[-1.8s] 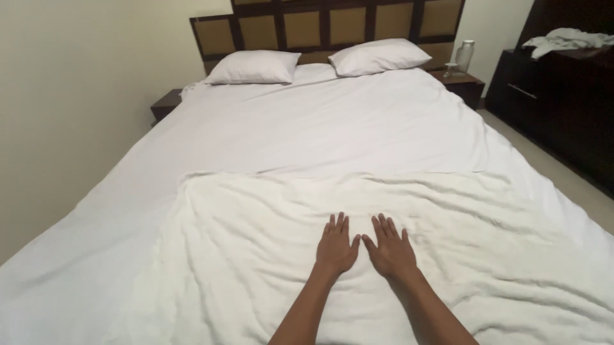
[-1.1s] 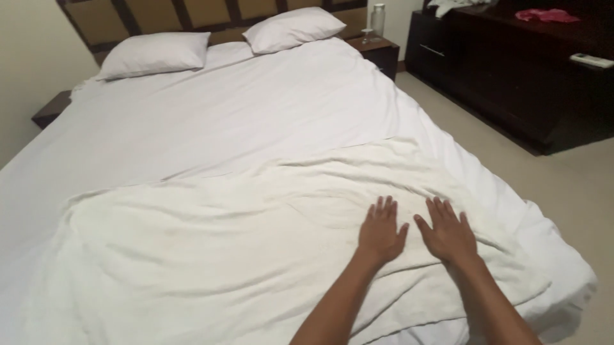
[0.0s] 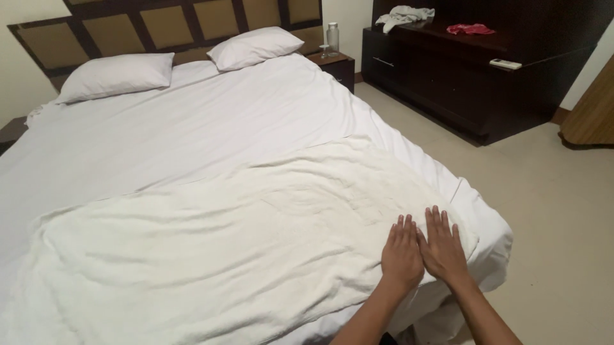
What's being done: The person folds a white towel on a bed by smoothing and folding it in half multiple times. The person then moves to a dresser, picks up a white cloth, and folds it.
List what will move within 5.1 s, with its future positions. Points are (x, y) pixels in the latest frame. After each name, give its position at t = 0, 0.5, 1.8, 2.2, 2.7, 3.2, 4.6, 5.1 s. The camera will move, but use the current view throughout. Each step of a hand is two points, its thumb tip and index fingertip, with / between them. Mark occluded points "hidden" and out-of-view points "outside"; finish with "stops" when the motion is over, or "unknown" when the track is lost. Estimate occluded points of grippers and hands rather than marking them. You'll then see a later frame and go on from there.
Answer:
white towel: (245, 247) (230, 257) (212, 239) (196, 249) (198, 255) (195, 257) (200, 259) (215, 253)
left hand: (418, 249)/(413, 223) (414, 254)/(406, 228) outside (32, 341)/(8, 334) outside outside/(20, 334) outside (168, 286)/(155, 269)
right hand: (419, 233)/(429, 209) (409, 238)/(420, 214) (32, 340)/(47, 301) (35, 341)/(53, 307) (61, 332)/(68, 296) outside/(47, 317) outside/(74, 309) (221, 270)/(235, 241)

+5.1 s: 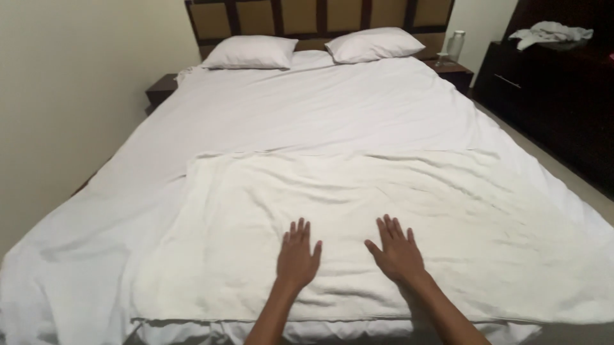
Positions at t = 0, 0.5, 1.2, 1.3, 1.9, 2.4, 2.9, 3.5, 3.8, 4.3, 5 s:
white towel: (360, 225) (386, 220) (397, 213) (397, 209) (394, 213) (408, 209) (399, 201) stops
left hand: (319, 241)/(306, 222) (358, 221)/(345, 203) (389, 167)/(374, 155) (391, 164)/(373, 151) (387, 165)/(372, 154) (394, 195)/(383, 180) (382, 209)/(374, 196) (377, 208)/(369, 195) stops
right hand: (367, 243)/(381, 220) (408, 223)/(424, 206) (412, 173)/(427, 156) (410, 167)/(426, 153) (408, 168)/(424, 157) (397, 196)/(409, 180) (406, 207)/(414, 189) (400, 207)/(408, 189) stops

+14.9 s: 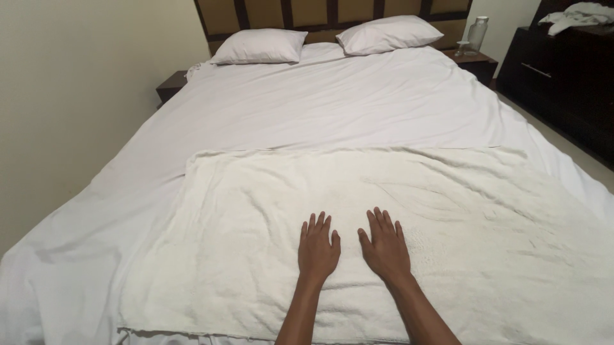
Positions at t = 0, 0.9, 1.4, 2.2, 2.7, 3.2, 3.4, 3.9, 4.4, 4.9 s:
left hand: (335, 232)/(328, 218) (361, 159)/(340, 140) (377, 105)/(346, 83) outside outside outside outside outside outside outside
right hand: (360, 232)/(371, 211) (428, 163)/(442, 142) (502, 102)/(513, 80) outside outside outside outside outside outside outside

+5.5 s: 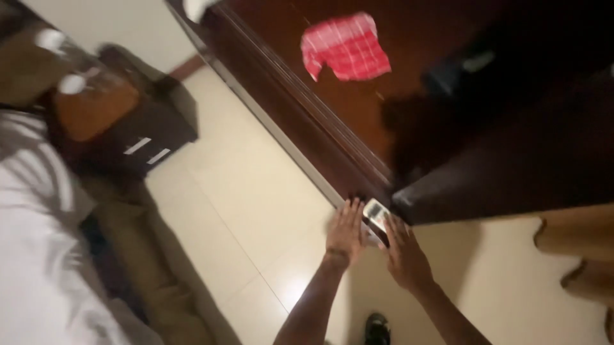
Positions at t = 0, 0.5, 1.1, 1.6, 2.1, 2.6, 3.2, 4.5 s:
white remote control: (378, 218) (370, 214) (369, 222) (364, 223) (285, 159) (158, 109) (119, 113) (201, 170)
left hand: (365, 227)/(357, 203) (355, 216)/(353, 192) (355, 222)/(353, 197) (352, 230)/(346, 203) (253, 204)/(234, 170) (78, 112)/(34, 82) (30, 107)/outside (146, 157)/(137, 151)
right hand: (377, 245)/(385, 218) (365, 225)/(365, 202) (359, 232)/(363, 205) (360, 238)/(358, 211) (264, 202)/(242, 173) (102, 110)/(56, 80) (57, 112)/(26, 93) (160, 154)/(144, 147)

